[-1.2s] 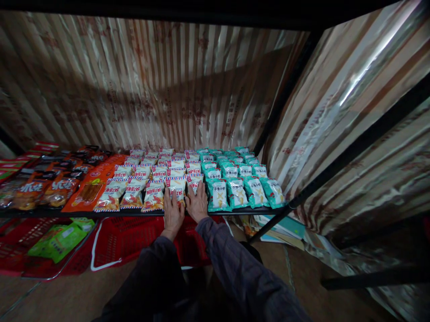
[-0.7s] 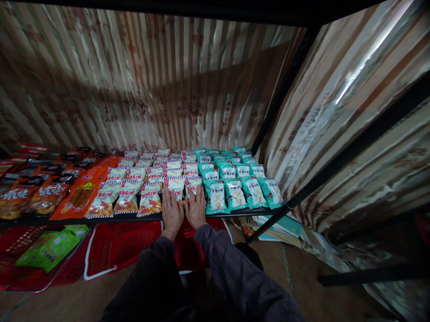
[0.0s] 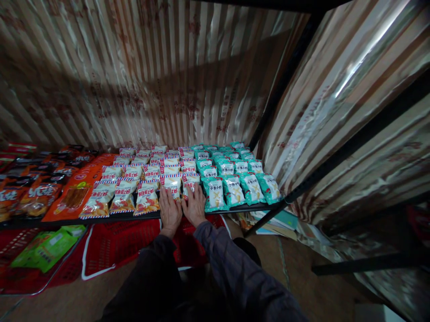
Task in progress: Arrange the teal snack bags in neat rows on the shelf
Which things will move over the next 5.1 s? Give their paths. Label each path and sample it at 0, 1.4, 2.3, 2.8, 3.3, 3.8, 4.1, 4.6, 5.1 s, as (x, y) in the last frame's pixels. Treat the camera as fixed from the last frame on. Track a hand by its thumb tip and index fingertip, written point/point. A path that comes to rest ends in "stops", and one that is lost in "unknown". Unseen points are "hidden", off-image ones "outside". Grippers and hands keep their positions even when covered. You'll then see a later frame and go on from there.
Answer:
left hand: (178, 200)/(169, 188) (191, 198)/(190, 185) (190, 164)/(189, 161) (189, 163)/(188, 162) (186, 163)/(187, 162) (185, 160)/(187, 156) (184, 161)/(186, 156) (193, 174)/(194, 167) (204, 201)/(202, 190)
right hand: (185, 199)/(188, 186) (206, 186)/(203, 174) (196, 164)/(190, 162) (197, 159)/(190, 154) (193, 158)/(186, 150) (193, 158)/(186, 154) (195, 152)/(188, 149) (217, 193)/(219, 179) (212, 200)/(218, 188)

